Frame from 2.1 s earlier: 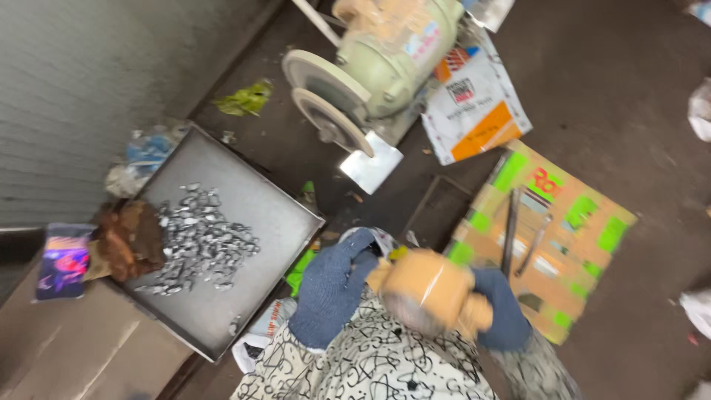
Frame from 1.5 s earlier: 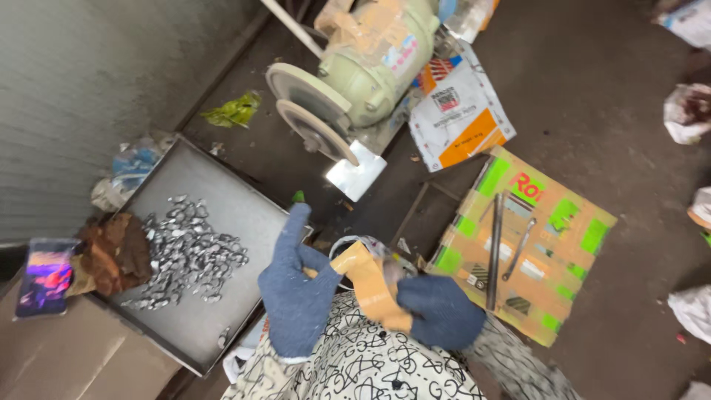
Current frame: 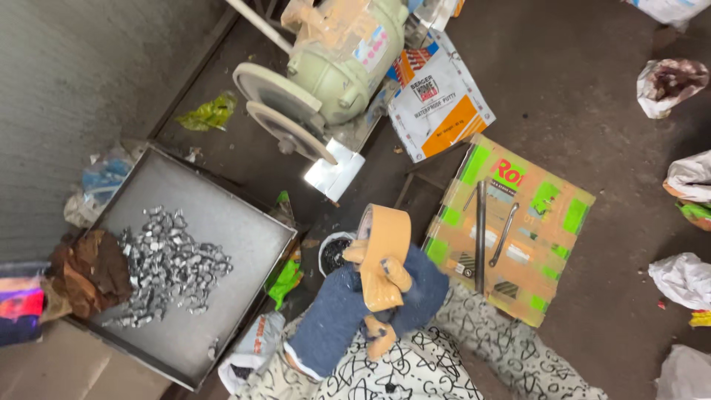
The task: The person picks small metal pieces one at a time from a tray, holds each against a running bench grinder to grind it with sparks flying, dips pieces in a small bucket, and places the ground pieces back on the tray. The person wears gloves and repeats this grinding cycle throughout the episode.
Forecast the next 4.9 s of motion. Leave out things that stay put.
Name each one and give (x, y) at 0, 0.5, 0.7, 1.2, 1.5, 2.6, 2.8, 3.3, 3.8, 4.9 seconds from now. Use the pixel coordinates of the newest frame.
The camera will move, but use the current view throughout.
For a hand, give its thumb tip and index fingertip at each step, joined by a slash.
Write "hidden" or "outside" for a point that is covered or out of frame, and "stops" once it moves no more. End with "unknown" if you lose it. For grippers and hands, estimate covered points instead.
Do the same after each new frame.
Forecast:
brown packing tape roll: (383, 244) (366, 257) (368, 292) (370, 186) (393, 145) (545, 252) stops
brown rag: (91, 272) (91, 272) (91, 272) (91, 272) (91, 272) (91, 272) (91, 272) (91, 272) (33, 307) (71, 279)
left hand: (400, 289)/(380, 240) (358, 282)/(321, 236) (341, 265)/(333, 233) (322, 164)/(273, 152) (312, 153)/(267, 154) (318, 271)/(316, 233) (207, 276)/(148, 294) (210, 276)/(164, 292) (200, 285)/(182, 279) (182, 276)/(133, 276)
right hand: (392, 274)/(366, 245) (372, 292)/(370, 266) (376, 322)/(372, 276) (386, 214)/(363, 177) (407, 171)/(396, 145) (305, 247)/(295, 250) (320, 245)/(313, 244) (248, 253)/(245, 230) (185, 239)/(174, 217) (247, 242)/(239, 217)

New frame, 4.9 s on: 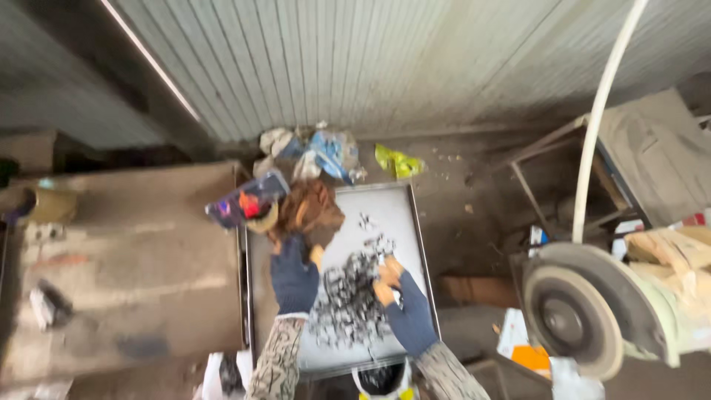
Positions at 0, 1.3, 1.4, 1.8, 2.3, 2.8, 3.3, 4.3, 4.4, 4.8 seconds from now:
brown rag: (309, 213) (294, 212) stops
small metal piece: hidden hidden hidden hidden hidden outside (519, 348) outside outside outside
left hand: (312, 258)/(291, 225) (378, 300)/(386, 280) (369, 303)/(378, 277) (370, 300)/(373, 272) (403, 305)/(407, 287) outside/(485, 395) (501, 344)/(498, 329) (398, 317)/(406, 292) (379, 305)/(390, 288) (395, 296)/(406, 288)
right hand: (382, 291)/(391, 267) outside outside outside outside outside (515, 360)/(529, 354) outside outside outside

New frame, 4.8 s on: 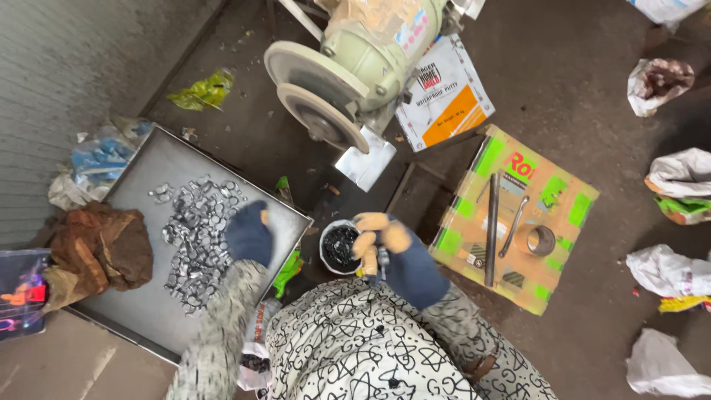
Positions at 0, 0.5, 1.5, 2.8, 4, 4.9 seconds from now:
left hand: (264, 212)/(267, 199) (351, 168)/(342, 155) (315, 231)/(293, 209) (292, 243)/(277, 228) (344, 179)/(342, 157) (356, 182)/(346, 165)
right hand: (391, 229)/(358, 223) (367, 170)/(373, 156) (388, 227)/(379, 232) (322, 255)/(320, 242) (365, 168)/(372, 154) (369, 167)/(365, 152)

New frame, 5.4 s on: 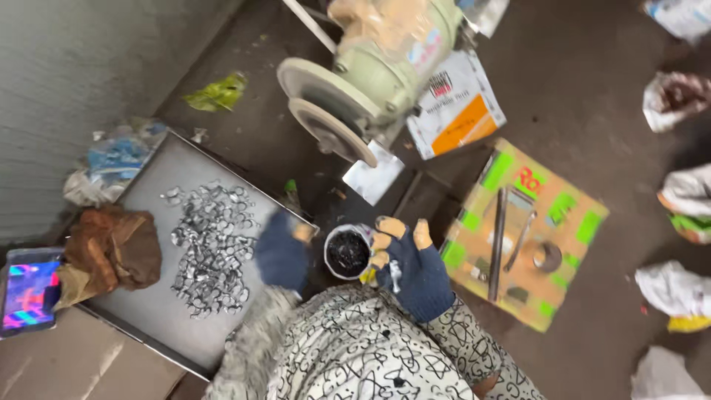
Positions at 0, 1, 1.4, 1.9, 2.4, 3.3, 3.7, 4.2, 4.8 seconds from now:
small metal piece: hidden (365, 225) (372, 165) (370, 172) hidden hidden hidden hidden hidden
left hand: (307, 229)/(293, 211) (356, 214)/(355, 214) (353, 176)/(349, 163) (367, 185)/(362, 179) (296, 226)/(285, 214) (349, 183)/(342, 166) (356, 182)/(351, 174) (376, 220)/(365, 211) (337, 213)/(334, 202)
right hand: (425, 228)/(384, 228) (363, 242)/(363, 217) (374, 177)/(382, 162) (380, 177)/(377, 164) (398, 235)/(384, 238) (367, 186)/(374, 169) (375, 181)/(376, 166) (401, 195)/(392, 197) (345, 238)/(345, 212)

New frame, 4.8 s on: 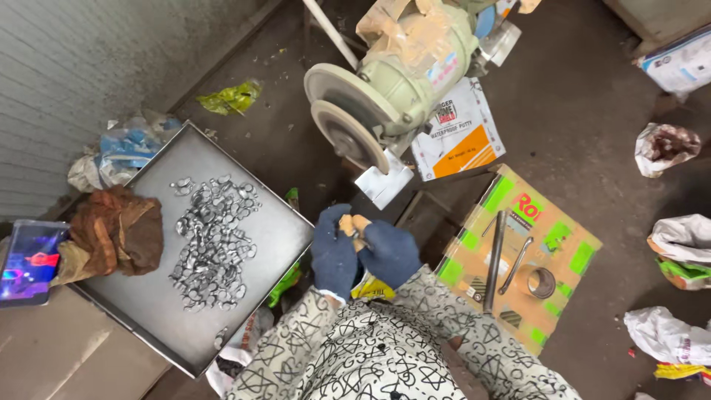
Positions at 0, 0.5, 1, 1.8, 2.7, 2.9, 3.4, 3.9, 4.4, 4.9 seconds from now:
small metal piece: (355, 232) (381, 177) (379, 183) (378, 189) (383, 185) hidden hidden hidden hidden hidden
small metal piece: hidden hidden hidden hidden hidden hidden hidden hidden (374, 204) (381, 183)
left hand: (345, 219)/(344, 209) (364, 191)/(361, 172) (361, 200)/(361, 181) (367, 202)/(362, 186) (379, 210)/(376, 196) (363, 266)/(354, 236) (262, 249)/(261, 233) (261, 243)/(257, 224) (363, 207)/(355, 190) (367, 197)/(361, 183)
right hand: (351, 244)/(354, 219) (384, 190)/(391, 175) (381, 196)/(386, 175) (385, 202)/(388, 182) (397, 190)/(394, 179) (402, 228)/(386, 240) (333, 261)/(336, 244) (368, 263)/(368, 248) (373, 217)/(379, 199) (385, 193)/(386, 180)

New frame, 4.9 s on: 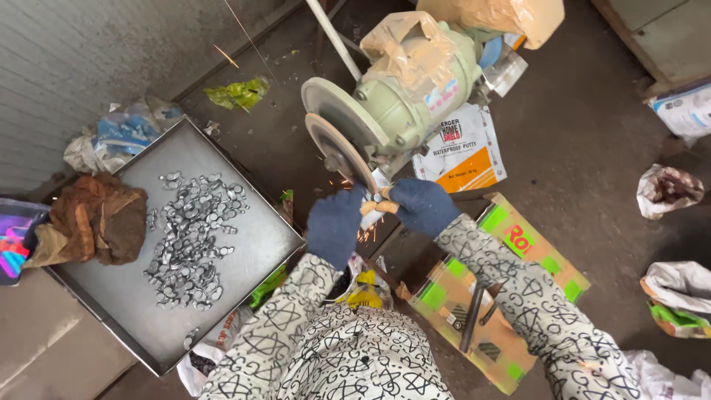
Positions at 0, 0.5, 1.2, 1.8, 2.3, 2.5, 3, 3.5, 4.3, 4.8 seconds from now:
small metal piece: hidden hidden (345, 239) (376, 194) (375, 193) hidden hidden hidden hidden hidden
small metal piece: hidden hidden hidden hidden hidden hidden hidden (380, 193) (385, 262) hidden
left hand: (361, 208)/(357, 195) (342, 253)/(333, 228) (353, 249)/(339, 190) (364, 205)/(359, 193) (366, 208)/(363, 197) (372, 259)/(370, 239) (292, 255)/(300, 229) (353, 195)/(353, 187) (363, 254)/(369, 236) (284, 238)/(284, 227)
right hand: (380, 208)/(382, 194) (388, 245)/(374, 247) (353, 261)/(352, 233) (375, 207)/(384, 194) (384, 200)/(387, 187) (391, 226)/(385, 219) (321, 268)/(325, 252) (380, 206)/(389, 195) (388, 234)/(381, 232) (324, 285)/(324, 271)

